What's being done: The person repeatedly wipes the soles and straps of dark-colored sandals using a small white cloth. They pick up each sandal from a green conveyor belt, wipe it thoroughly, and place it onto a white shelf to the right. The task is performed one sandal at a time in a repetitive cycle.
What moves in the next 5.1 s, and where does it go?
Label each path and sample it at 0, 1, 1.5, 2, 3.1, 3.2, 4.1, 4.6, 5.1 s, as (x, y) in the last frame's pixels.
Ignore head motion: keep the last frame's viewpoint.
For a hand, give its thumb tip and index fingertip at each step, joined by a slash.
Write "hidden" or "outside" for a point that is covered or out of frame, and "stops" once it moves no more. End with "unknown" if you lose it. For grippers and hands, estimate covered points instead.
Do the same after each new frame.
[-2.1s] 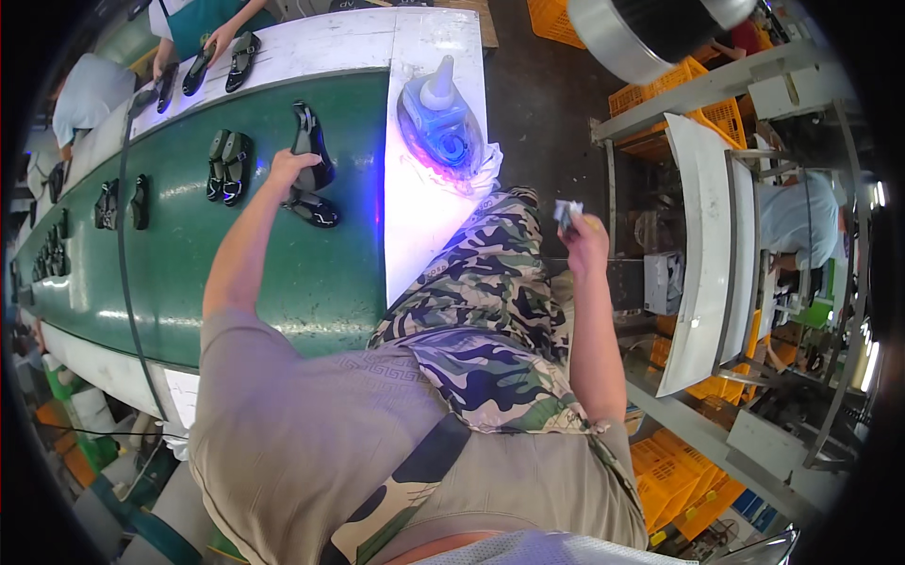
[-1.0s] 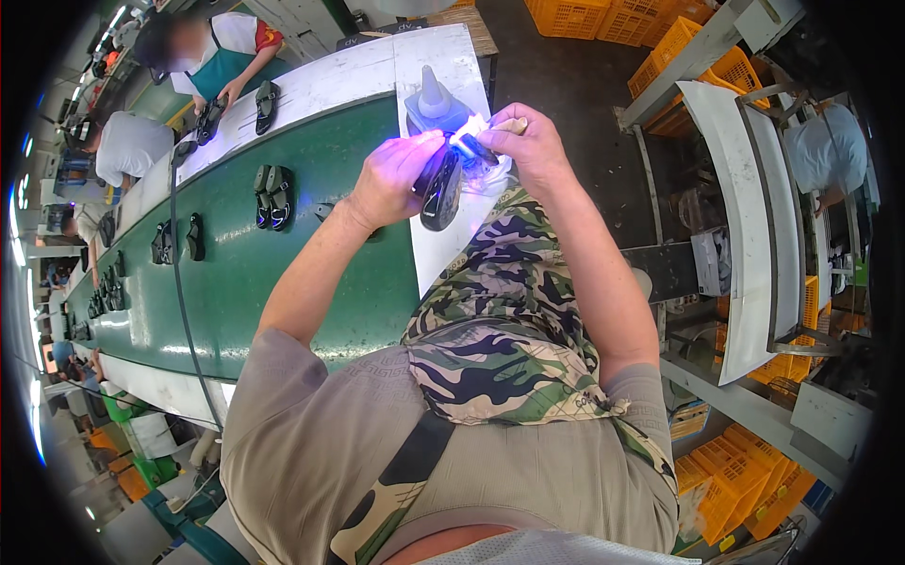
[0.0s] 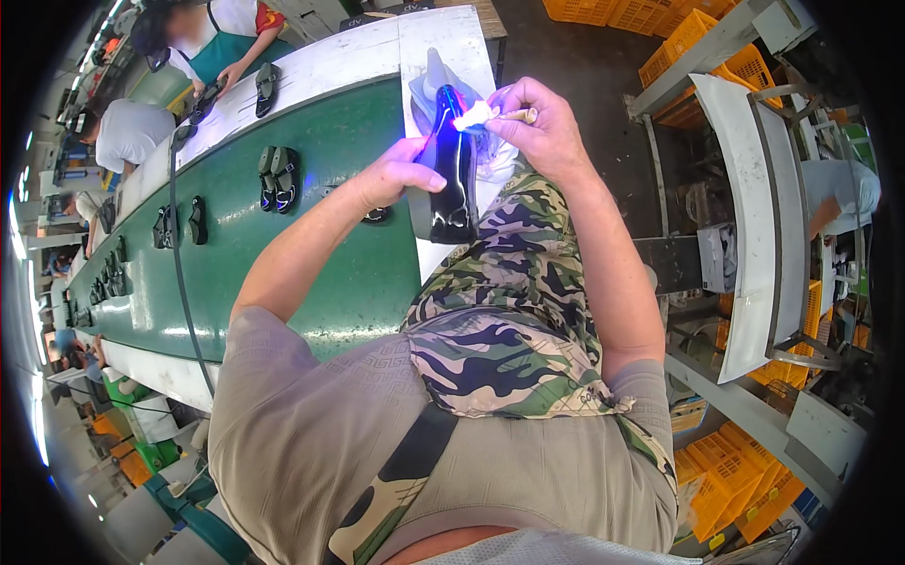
glossy black wedge sandal: (451, 167) (489, 119) (675, 92) (817, 165) (789, 230) stops
glossy black wedge sandal: (366, 210) (366, 210) (366, 210) (366, 210) (366, 210) (366, 210) (366, 210) (384, 199) (352, 156)
small brush wrapped with white cloth: (479, 116) (566, 149) (646, 178) (621, 217) (628, 223) (630, 227) (640, 199) (635, 202) (573, 163)
left hand: (439, 184)/(464, 162) (480, 122)/(487, 96) (659, 122)/(661, 62) (813, 186)/(817, 146) (303, 71)/(308, 42) (271, 1)/outside unknown
right hand: (490, 125)/(504, 118) (572, 156)/(580, 154) (650, 187)/(650, 190) (624, 219)/(624, 224) (635, 226)/(632, 226) (637, 230)/(634, 229) (648, 206)/(648, 205) (644, 207)/(641, 204) (578, 163)/(584, 164)

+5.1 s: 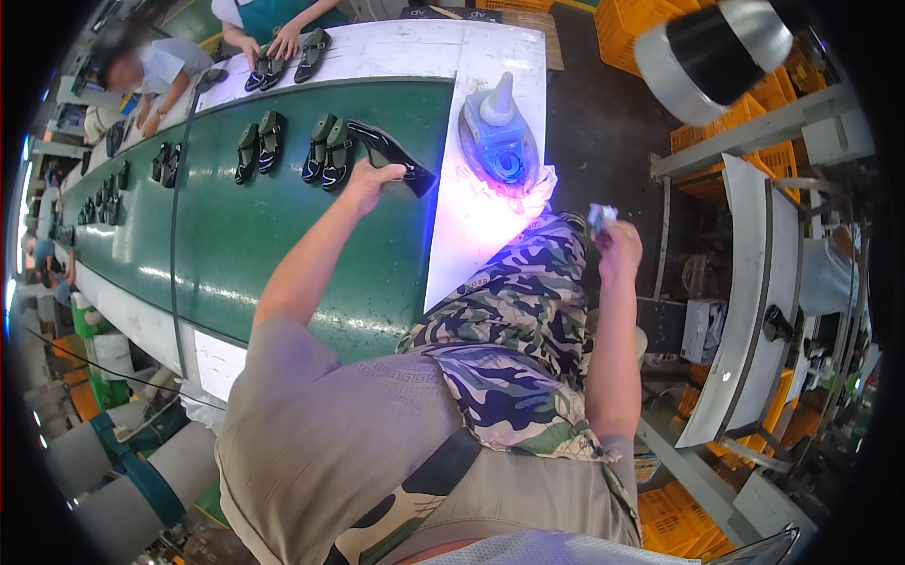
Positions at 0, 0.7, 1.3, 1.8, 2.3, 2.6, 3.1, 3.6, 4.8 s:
glossy black wedge sandal: (393, 157) (503, 225) (516, 202) (509, 215) (509, 201) (512, 193) (527, 178) (610, 178) (802, 284)
small brush wrapped with white cloth: (602, 219) (553, 162) (562, 182) (563, 167) (539, 194) (542, 210) (586, 207) (638, 230) (629, 276)
left hand: (406, 172)/(401, 159) (494, 200)/(514, 175) (499, 209)/(514, 171) (491, 244)/(514, 201) (502, 206)/(518, 188) (508, 187)/(521, 177) (509, 165)/(528, 149) (595, 193)/(597, 149) (758, 297)/(775, 277)
right hand: (607, 221)/(612, 222) (559, 168)/(568, 163) (571, 187)/(578, 176) (571, 177)/(582, 172) (547, 203)/(558, 197) (552, 220)/(564, 217) (587, 218)/(596, 218) (635, 240)/(642, 242) (630, 279)/(628, 282)

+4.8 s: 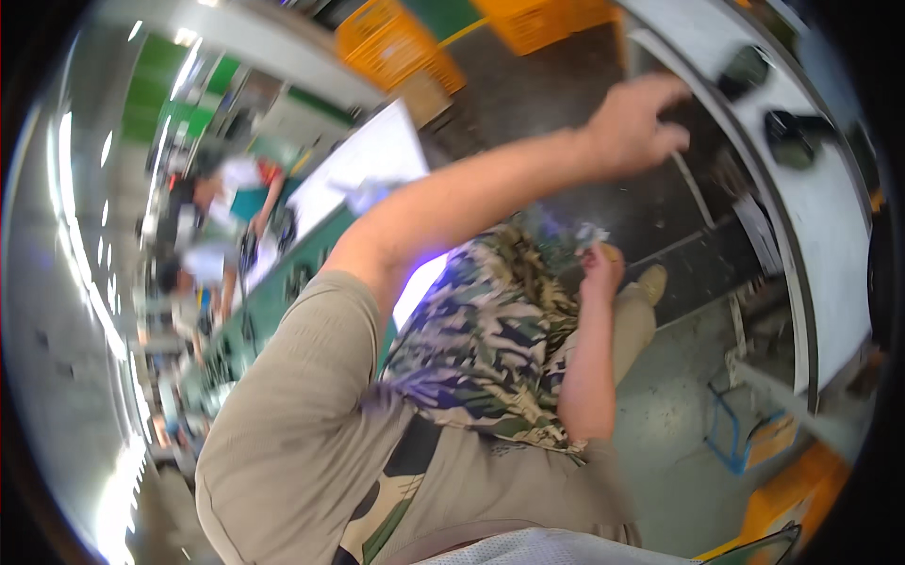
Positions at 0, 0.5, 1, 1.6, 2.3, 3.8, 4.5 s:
glossy black wedge sandal: (330, 280) (330, 280) (341, 280) (327, 279) (277, 301) (286, 306) (312, 290)
glossy black wedge sandal: (318, 282) (318, 282) (325, 269) (332, 306) stops
small brush wrapped with white cloth: (593, 239) (619, 244) (585, 218) (502, 202) (368, 230) (347, 230) (375, 272)
left hand: (675, 139)/(672, 92) (377, 308)/(367, 303) (368, 271)/(374, 257) (353, 287)/(353, 281) (359, 285)/(340, 264) (361, 308)/(378, 271) (364, 264)/(388, 252)
right hand: (594, 241)/(597, 245) (625, 242)/(622, 244) (591, 215)/(591, 219) (506, 199)/(511, 202) (368, 233)/(374, 223) (355, 233)/(359, 225) (382, 278)/(389, 266)

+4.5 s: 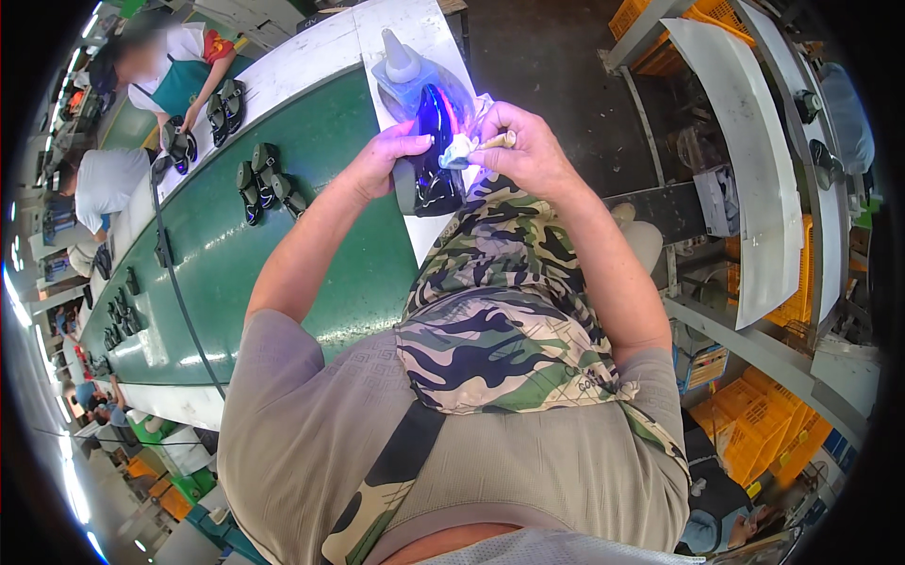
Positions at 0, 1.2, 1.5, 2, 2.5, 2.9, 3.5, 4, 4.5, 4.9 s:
glossy black wedge sandal: (431, 153) (498, 163) (524, 153) (762, 79) (852, 210) hidden hidden hidden hidden hidden
glossy black wedge sandal: (290, 196) (290, 196) (290, 196) (290, 196) (290, 196) (290, 196) (290, 196) (317, 197) (343, 263) (342, 204)
small brush wrapped with white cloth: (461, 150) (563, 157) (599, 147) (610, 163) (607, 170) (613, 180) (601, 147) (470, 103) (448, 105) (456, 113)
left hand: (429, 137)/(448, 130) (490, 139)/(530, 155) (507, 130)/(553, 154) (773, 72)/(763, 52) unknown
right hand: (472, 158)/(485, 145) (578, 166)/(600, 164) (602, 153)/(620, 158) (608, 167)/(615, 171) (603, 174)/(609, 178) (614, 185)/(614, 183) (605, 147)/(605, 147) (479, 104)/(482, 102) (458, 111)/(455, 109) (464, 106)/(468, 108)

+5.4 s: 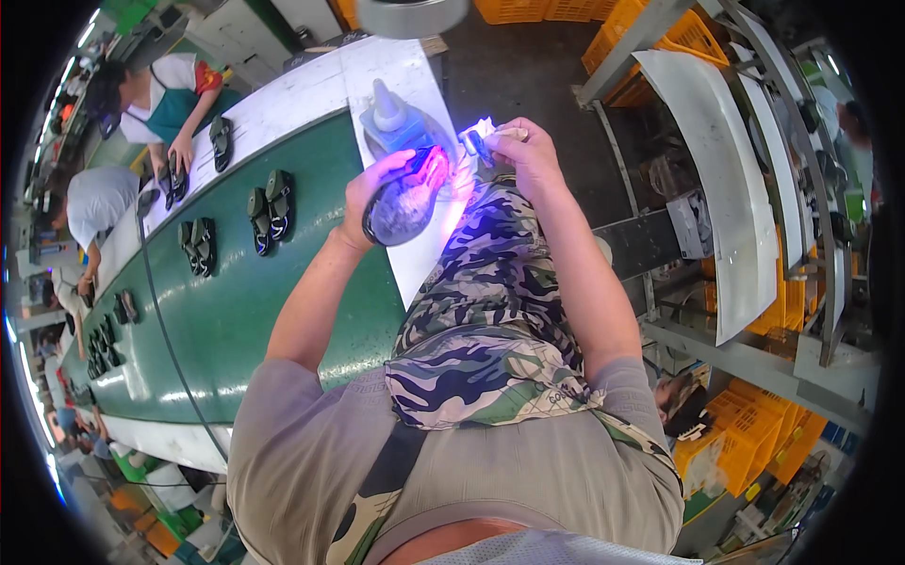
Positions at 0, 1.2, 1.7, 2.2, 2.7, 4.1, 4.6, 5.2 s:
glossy black wedge sandal: (406, 198) (465, 185) (460, 216) (462, 206) (474, 216) (483, 201) (575, 160) hidden
small brush wrapped with white cloth: (481, 137) (486, 136) (488, 128) (483, 153) (487, 125) (522, 183) (596, 191) (568, 222)
left hand: (420, 198)/(405, 160) (444, 207)/(452, 159) (441, 246)/(457, 192) (448, 206)/(465, 182) (452, 218)/(478, 191) (433, 168)/(460, 141) (509, 140)/(505, 107) unknown
right hand: (487, 140)/(496, 134) (493, 144)/(510, 136) (496, 139)/(514, 132) (494, 164)/(509, 156) (496, 133)/(511, 128) (528, 193)/(540, 189) (605, 198)/(606, 201) (571, 224)/(573, 226)

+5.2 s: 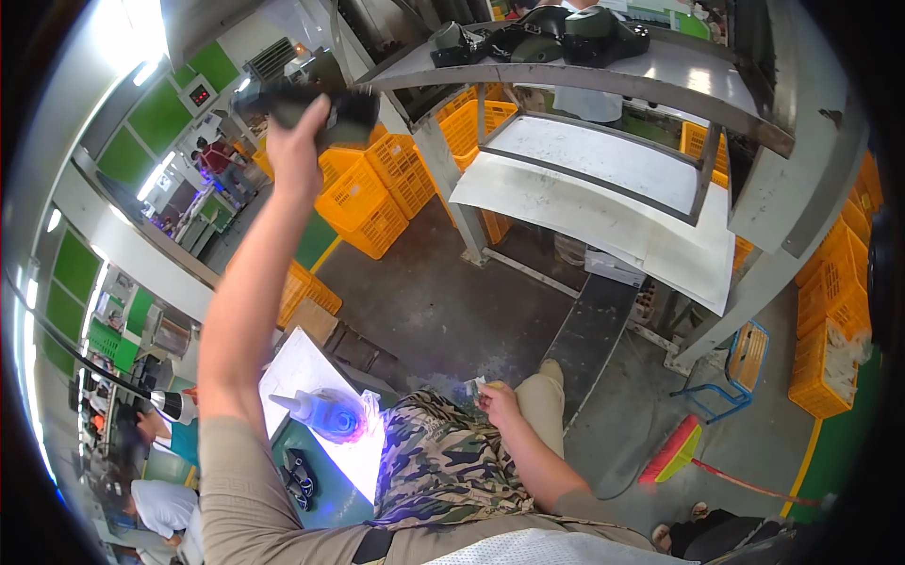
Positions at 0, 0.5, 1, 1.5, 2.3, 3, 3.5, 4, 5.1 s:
glossy black wedge sandal: (301, 476) (301, 476) (301, 476) (309, 461) (296, 483) (307, 475) (318, 458) (329, 453) (323, 442)
glossy black wedge sandal: (291, 486) (291, 486) (291, 486) (293, 477) (333, 523) stops
small brush wrapped with white cloth: (477, 387) (472, 385) (499, 375) (502, 356) (460, 354) (307, 428) (310, 426) (297, 410) (328, 437)
left hand: (323, 101)/(308, 91) (401, 25)/(360, 9) (378, 372)/(370, 356) (323, 474)/(321, 460) (302, 488)/(302, 487) (317, 469)/(293, 458) (326, 453)/(303, 438) (340, 474)/(339, 449) (319, 439)/(326, 427)
right hand: (479, 386)/(484, 386) (477, 384)/(483, 384) (503, 371)/(501, 373) (505, 350)/(502, 353) (462, 349)/(463, 350) (310, 428)/(312, 421) (312, 424)/(312, 414) (304, 411)/(305, 401) (338, 438)/(341, 429)

